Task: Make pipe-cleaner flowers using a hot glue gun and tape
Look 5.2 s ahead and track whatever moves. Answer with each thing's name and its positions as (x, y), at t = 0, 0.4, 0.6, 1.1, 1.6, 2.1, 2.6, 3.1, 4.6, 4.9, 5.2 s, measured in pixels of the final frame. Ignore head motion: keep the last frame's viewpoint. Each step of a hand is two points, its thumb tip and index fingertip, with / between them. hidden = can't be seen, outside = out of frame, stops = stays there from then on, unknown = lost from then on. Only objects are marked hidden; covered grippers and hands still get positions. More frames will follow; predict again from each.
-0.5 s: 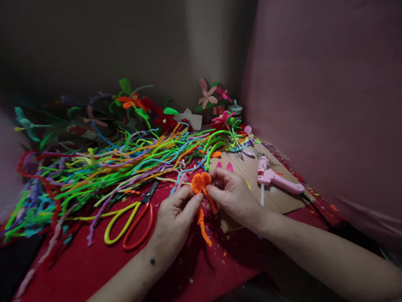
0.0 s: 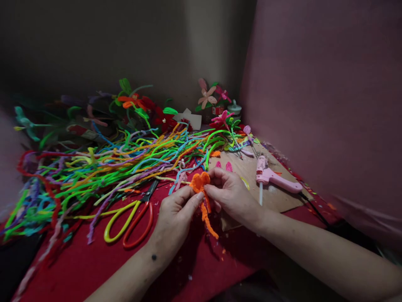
left hand: (205, 195)/(207, 203) (203, 192)/(203, 205) (204, 193)/(204, 203) (205, 192)/(196, 209) (206, 195)/(199, 195) (197, 189)/(188, 179) (196, 194)/(198, 190) (196, 197)/(199, 195) (184, 194)/(192, 193) (183, 199)/(196, 197) (181, 204)/(196, 203)
right hand: (203, 188)/(202, 185) (203, 193)/(201, 186) (203, 194)/(203, 196) (204, 194)/(202, 193) (202, 197)/(200, 197) (206, 196)/(201, 199) (213, 201)/(210, 211) (209, 203)/(208, 209) (212, 182)/(198, 182) (214, 184)/(200, 182) (215, 185)/(202, 185)

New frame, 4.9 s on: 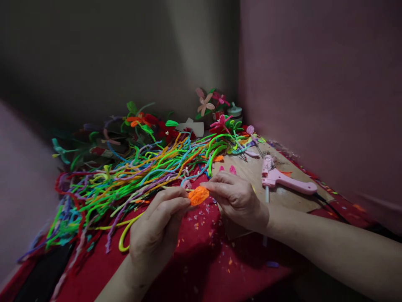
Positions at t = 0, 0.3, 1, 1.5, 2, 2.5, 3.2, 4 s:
left hand: (182, 207)/(191, 206) (180, 213)/(192, 211) (185, 204)/(189, 199) (187, 198)/(185, 192) (189, 202)/(191, 200) (193, 196)/(187, 193) (203, 199)/(201, 195) (206, 203)/(206, 205)
right hand: (212, 190)/(197, 190) (213, 192)/(199, 192) (206, 195)/(205, 208) (206, 201)/(211, 210) (205, 211)/(207, 215) (203, 201)/(209, 206) (201, 199)/(208, 192) (207, 195)/(208, 192)

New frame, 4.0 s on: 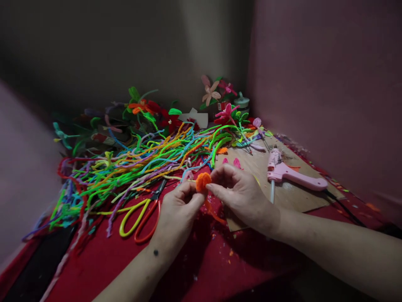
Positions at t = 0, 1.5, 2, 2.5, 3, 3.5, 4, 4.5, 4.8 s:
orange pipe-cleaner flower bud: (203, 182) (205, 186) (205, 187) (206, 186) (207, 187) (198, 176) (203, 179) (212, 168) (224, 149)
left hand: (209, 193)/(208, 195) (207, 197)/(205, 212) (207, 198)/(207, 212) (211, 200)/(208, 212) (213, 201)/(206, 214) (209, 191)/(210, 200) (212, 193)/(206, 203) (207, 190)/(207, 194) (192, 179)/(193, 178)
right hand: (209, 185)/(212, 182) (212, 183)/(206, 180) (213, 181)/(209, 183) (216, 177)/(212, 181) (217, 177)/(213, 181) (201, 193)/(201, 196) (206, 193)/(206, 196) (208, 182)/(210, 184) (217, 161)/(220, 160)

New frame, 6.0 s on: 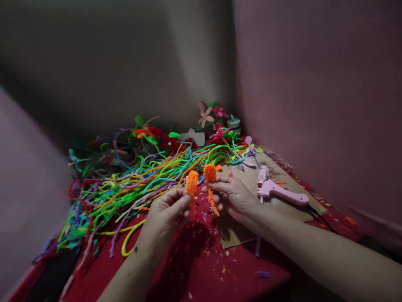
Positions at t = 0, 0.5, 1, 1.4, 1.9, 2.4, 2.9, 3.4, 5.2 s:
orange pipe-cleaner flower bud: (210, 174) (208, 176) (206, 179) (205, 180) (204, 181) (203, 182) (201, 186) (200, 188) (190, 185)
orange pipe-cleaner petal: (192, 183) (202, 178) hidden hidden hidden hidden hidden hidden hidden
left hand: (193, 197)/(189, 201) (202, 191)/(198, 190) (205, 193)/(203, 191) (206, 193)/(202, 194) (205, 194)/(203, 192) (205, 195)/(198, 198) (204, 199)/(194, 200) (205, 205)/(193, 201) unknown
right hand: (207, 184)/(209, 185) (206, 185)/(205, 185) (206, 187)/(204, 189) (205, 190)/(200, 191) (208, 194)/(196, 192) (205, 194)/(197, 198) (203, 199)/(196, 203) (199, 206)/(191, 202) (193, 200)/(195, 201)

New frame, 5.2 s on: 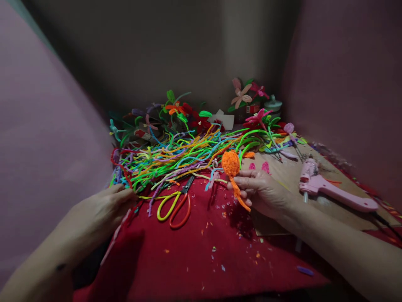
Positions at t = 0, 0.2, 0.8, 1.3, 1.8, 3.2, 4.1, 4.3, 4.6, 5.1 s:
orange pipe-cleaner flower bud: (231, 164) (231, 165) (236, 161) (241, 155) (247, 151) (251, 151) (247, 153) stops
thin dark wire stem: hidden hidden hidden (232, 181) (238, 190) hidden hidden hidden hidden hidden
right hand: (233, 181)/(233, 182) (233, 182)/(234, 182) (237, 178)/(236, 177) (241, 172)/(238, 170) (243, 165)/(242, 166) (246, 164)/(245, 163) (241, 167)/(245, 167) stops

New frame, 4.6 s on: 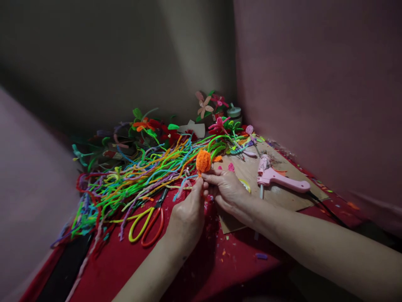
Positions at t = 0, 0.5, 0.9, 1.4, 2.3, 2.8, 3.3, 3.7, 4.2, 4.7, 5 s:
orange pipe-cleaner flower bud: (203, 162) (204, 162) (199, 164) (197, 164) (184, 164) (193, 179) (198, 177) (200, 177) (198, 177) (179, 169) (177, 173)
thin dark wire stem: hidden hidden hidden hidden (188, 216) (169, 256) (187, 214) hidden hidden hidden (174, 217)
left hand: (202, 198)/(204, 177) (204, 199)/(206, 184) (204, 178)/(201, 180) (203, 178)/(201, 181) (191, 179)/(191, 182) (198, 195)/(195, 199) (197, 191)/(199, 194) (197, 194)/(203, 189) (189, 194)/(197, 186) (184, 184)/(190, 186) (184, 189)/(188, 190)
right hand: (200, 175)/(203, 175) (200, 175)/(202, 177) (201, 173)/(206, 171) (202, 179)/(200, 178) (199, 190)/(186, 173) (192, 184)/(184, 164) (193, 179)/(188, 165) (196, 178)/(191, 162) (194, 183)/(189, 166) (227, 185)/(218, 177) (237, 199)/(224, 183)

